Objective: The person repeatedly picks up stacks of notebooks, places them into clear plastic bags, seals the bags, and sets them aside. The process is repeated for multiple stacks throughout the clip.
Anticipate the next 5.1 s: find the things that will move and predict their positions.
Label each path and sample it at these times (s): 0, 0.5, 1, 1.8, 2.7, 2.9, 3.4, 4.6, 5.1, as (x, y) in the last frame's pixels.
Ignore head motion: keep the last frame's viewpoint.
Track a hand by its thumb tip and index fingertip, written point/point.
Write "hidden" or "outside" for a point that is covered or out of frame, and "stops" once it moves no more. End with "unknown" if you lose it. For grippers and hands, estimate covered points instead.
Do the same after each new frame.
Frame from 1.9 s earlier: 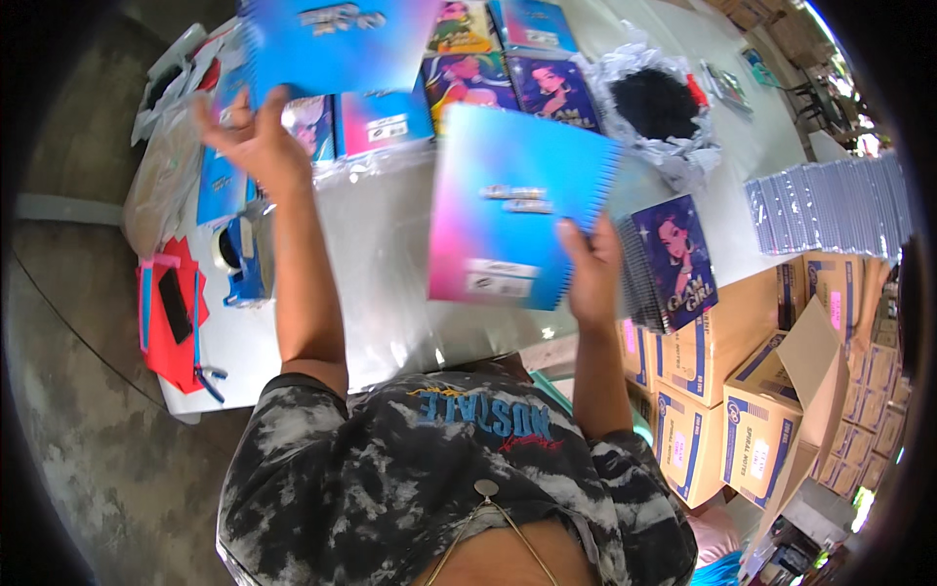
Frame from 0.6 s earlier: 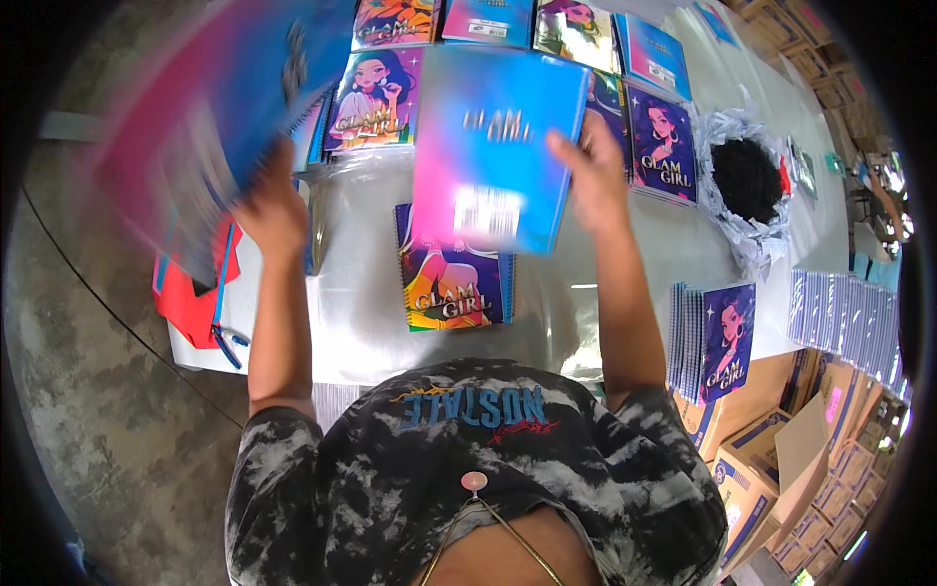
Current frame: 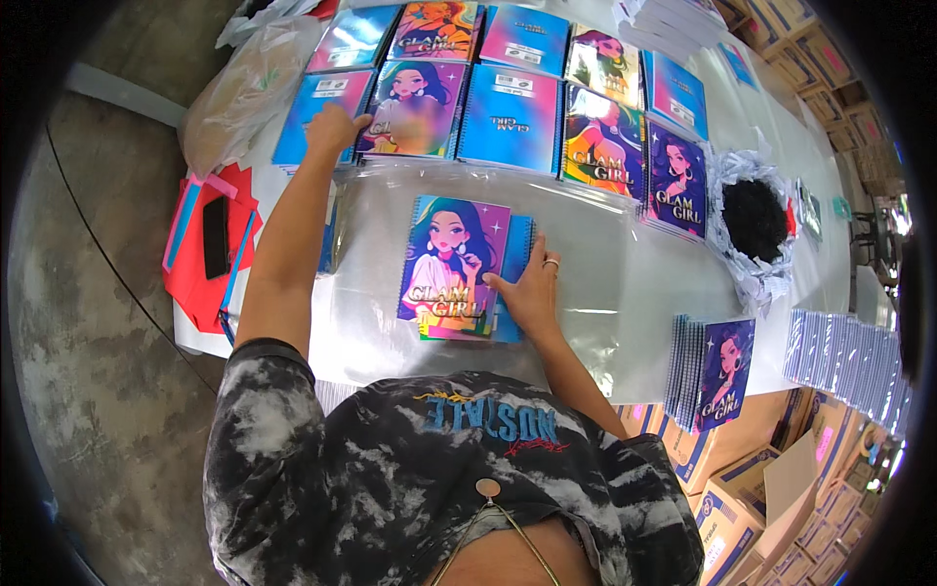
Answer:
pink and purple Glam Girl notebook: (454, 264) (431, 186) (431, 186) (431, 186) hidden hidden hidden hidden hidden
blue and pink notebook: (321, 117) (415, 159) (472, 272) (467, 280) hidden hidden hidden hidden hidden
blue and pink notebook: (524, 40) (524, 40) (524, 40) (515, 38) (477, 257) (504, 260) (521, 294) stops
orange Glam Girl notebook: (435, 31) (435, 31) (435, 31) (430, 29) (404, 227) (416, 221) (460, 284) (474, 341) (474, 341)
yellow and green Glam Girl notebook: (605, 63) (605, 63) (605, 63) (605, 63) (605, 63) (605, 63) (609, 66) (474, 303) (516, 255)
blue and pink notebook: (675, 92) (675, 92) (675, 92) (675, 92) (675, 92) (675, 92) (675, 92) (470, 191) (460, 237)
left hand: (353, 120)/(334, 113) (376, 210)/(381, 176) (421, 248)/(440, 232) (418, 29)/(382, 30) (382, 244)/(380, 240) (372, 237)/(357, 244) (434, 290)/(396, 261) (464, 228)/(432, 192) (444, 278)/(419, 259)
right hand: (490, 276)/(546, 234) (551, 236)/(549, 217) (534, 262)/(545, 236) (516, 56)/(572, 35) (513, 267)/(522, 252) (524, 248)/(539, 235) (574, 74)/(595, 73) (587, 229)/(612, 181) (494, 268)/(495, 260)

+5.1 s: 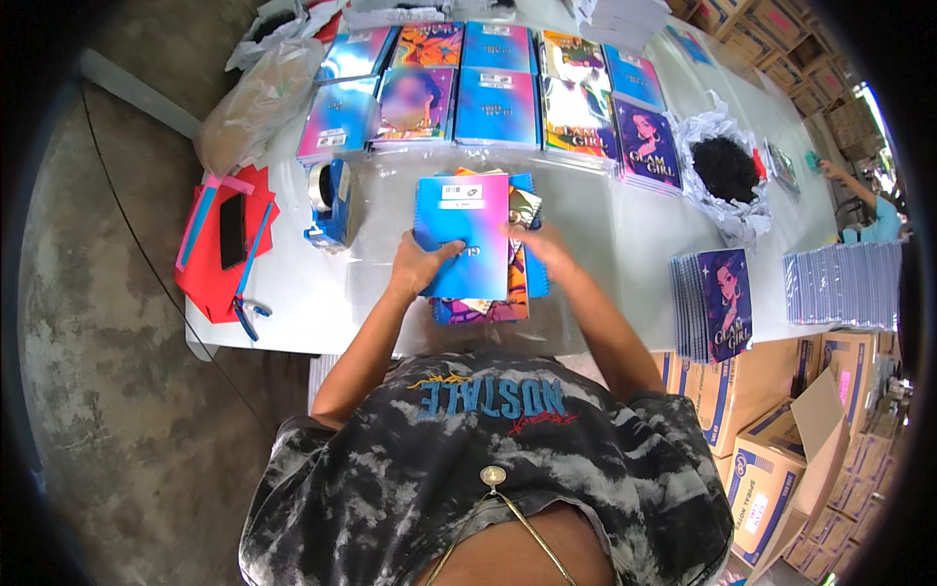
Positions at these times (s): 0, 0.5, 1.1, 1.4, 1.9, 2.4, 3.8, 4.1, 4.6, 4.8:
stack of spiral notebooks: hidden (489, 247) (493, 262) (492, 267) (487, 252) (491, 260) (469, 236) stops
clear plastic wrapper: hidden hidden hidden hidden hidden hidden (549, 234) (472, 255) stops
left hand: (458, 244)/(433, 235) (466, 282)/(433, 207) (452, 301)/(424, 224) (462, 306)/(432, 238) (449, 292)/(423, 233) (471, 307)/(429, 223) (443, 253)/(420, 264) (388, 227)/(371, 218) (373, 216)/(371, 227) (351, 214)/(351, 219)
right hand: (503, 227)/(502, 226) (503, 295)/(548, 214) (547, 301)/(568, 220) (541, 332)/(556, 272) (514, 325)/(538, 283) (512, 300)/(542, 225) (500, 246)/(517, 272) (571, 252)/(580, 245) (585, 236)/(587, 233) (579, 246)/(579, 249)

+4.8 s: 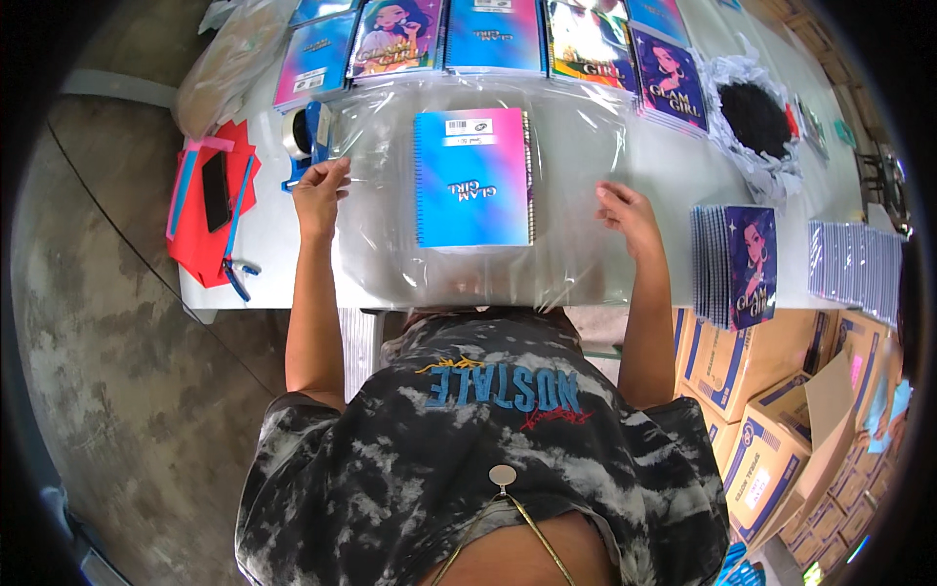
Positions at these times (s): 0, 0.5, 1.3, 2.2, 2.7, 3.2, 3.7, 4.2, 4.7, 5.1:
stack of spiral notebooks: (473, 177) (473, 177) (488, 178) (478, 191) (478, 185) (485, 186) (492, 182) (493, 184) (488, 183) (479, 148)
clear plastic wrapper: (476, 193) (482, 191) (496, 184) (484, 182) (483, 180) (482, 192) (488, 191) (489, 192) (488, 190) (481, 172)
left hand: (342, 159)/(344, 164) (342, 158)/(336, 152) (459, 186)/(452, 202) (497, 57)/(495, 64) (456, 171)/(441, 135) (467, 206)/(457, 144) (292, 176)/(277, 172) (282, 211)/(284, 217) (442, 159)/(406, 143) (416, 159)/(390, 115)
right hand: (599, 187)/(599, 190) (608, 168)/(607, 169) (522, 171)/(522, 177) (467, 194)/(479, 192) (474, 183)/(487, 189) (474, 192)/(482, 197) (481, 199)/(482, 202) (477, 196)/(476, 132) (484, 179)/(526, 101) (516, 166)/(555, 102)

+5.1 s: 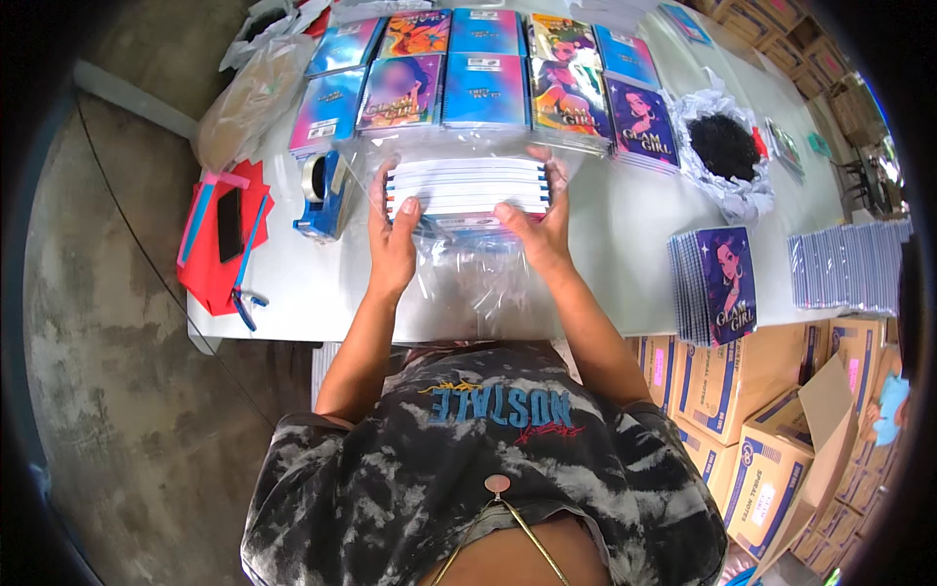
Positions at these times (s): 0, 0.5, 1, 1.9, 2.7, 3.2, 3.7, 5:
stack of spiral notebooks: (467, 193) (465, 199) (466, 194) (471, 189) (470, 197) (428, 201) (446, 225) (438, 204)
clear plastic wrapper: (468, 212) (466, 206) (467, 201) (465, 210) (468, 211) (420, 213) (441, 217) (433, 203)
left hand: (413, 200)/(391, 162) (486, 223)/(471, 188) (449, 140)/(443, 112) (309, 207)/(316, 220) (469, 224)/(472, 253) (453, 251)/(489, 249) (425, 188)/(402, 170) (341, 184)/(344, 168)
right hand: (498, 205)/(531, 150) (494, 205)/(516, 162) (471, 218)/(457, 190) (485, 212)/(482, 219) (488, 219)/(471, 190) (437, 207)/(457, 123) (446, 165)/(463, 153) (426, 245)/(399, 215)

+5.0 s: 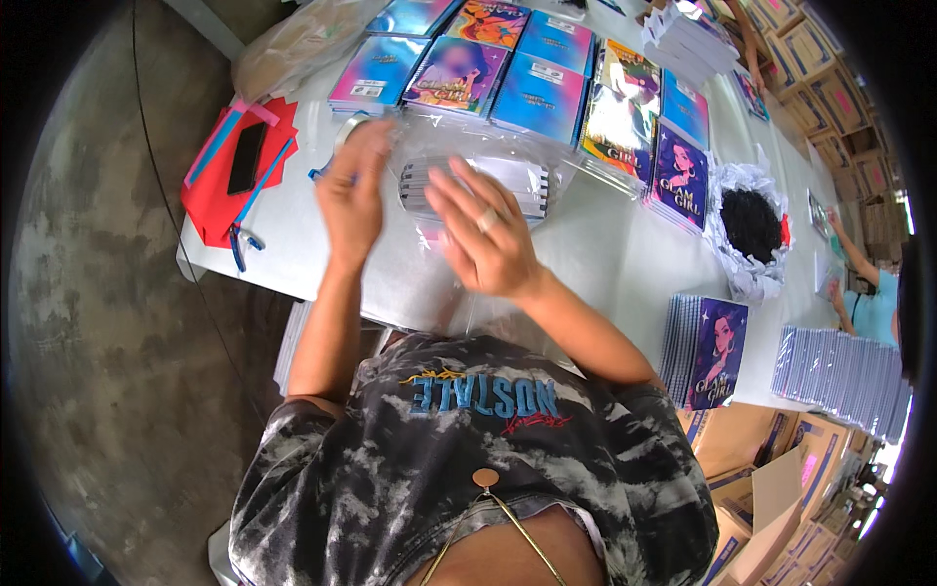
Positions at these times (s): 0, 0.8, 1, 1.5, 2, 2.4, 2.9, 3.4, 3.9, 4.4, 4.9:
stack of spiral notebooks: (474, 193) (473, 189) (491, 195) (491, 198) (467, 188) (469, 184) (470, 182) (452, 197) (722, 332) (726, 361) (726, 361)
clear plastic wrapper: (468, 190) (471, 189) (487, 194) (487, 198) (466, 193) (469, 189) (470, 185) (452, 197) (720, 331) (726, 361) (726, 361)
blue tape dispenser: (340, 146) (340, 146) (340, 146) (340, 146) (340, 146) (352, 159) (357, 154) stops
dark purple notebook with blue back: hidden hidden hidden hidden hidden (683, 173) (683, 173) (683, 173) (683, 173) (686, 176) (715, 246)
left hand: (380, 143)/(386, 128) (485, 223)/(472, 177) (446, 193)/(441, 135) (462, 172)/(478, 153) (300, 159)/(298, 153) (313, 171)/(328, 176) (473, 209)/(470, 240) (411, 241)/(390, 207) (675, 259)/(734, 263) (683, 228)/(714, 209) (640, 251)/(648, 247)
right hand: (450, 231)/(432, 193) (520, 208)/(542, 172) (475, 221)/(475, 188) (483, 210)/(488, 180) (487, 214)/(480, 216) (495, 209)/(486, 213) (493, 211)/(488, 215) (449, 222)/(456, 163) (713, 384)/(744, 382) (692, 424)/(719, 413) (704, 293)/(703, 277)

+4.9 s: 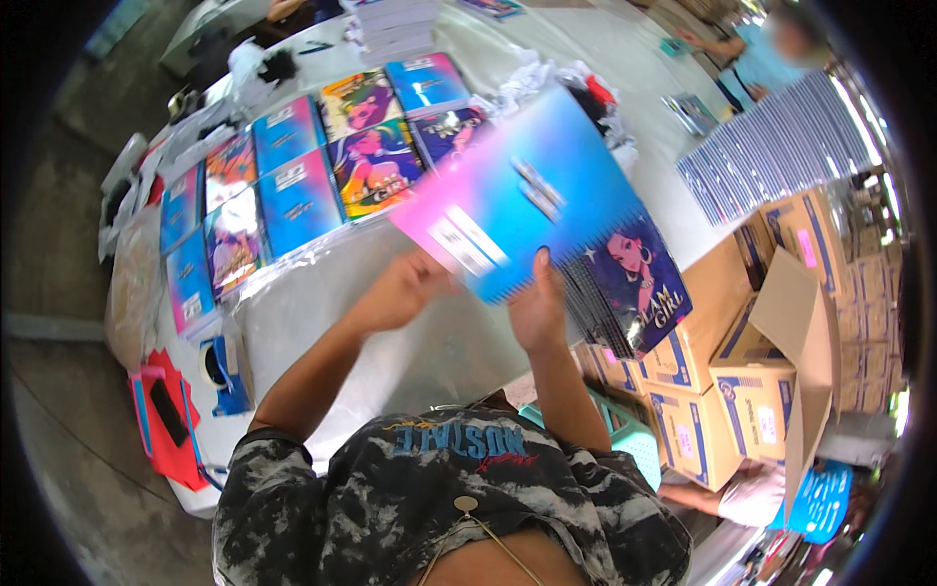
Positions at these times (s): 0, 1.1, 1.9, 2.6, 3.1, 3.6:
dark purple notebook with blue back: (520, 198) (388, 312) (335, 294) hidden hidden hidden
purple and yellow Glam Girl notebook: (376, 168) (324, 351) (323, 397) stops
blue notebook with purple front: (302, 202) (302, 202) (320, 199) (380, 315) (391, 306) (394, 319)
pink and purple Glam Girl notebook: (237, 242) (237, 242) (237, 245) (268, 327) (307, 343) (326, 342)
blue and pink notebook: (190, 283) (190, 283) (190, 283) (190, 283) (187, 283) (279, 349)
left hand: (446, 282)/(456, 265) (290, 349)/(283, 349) (245, 251)/(212, 266) (268, 342)/(263, 345) (211, 286)/(197, 286) (312, 306)/(314, 289)
right hand: (537, 258)/(533, 235) (377, 320)/(381, 326) (284, 229)/(306, 185) (376, 322)/(382, 307) (372, 320)/(379, 287) (335, 208)/(339, 182)

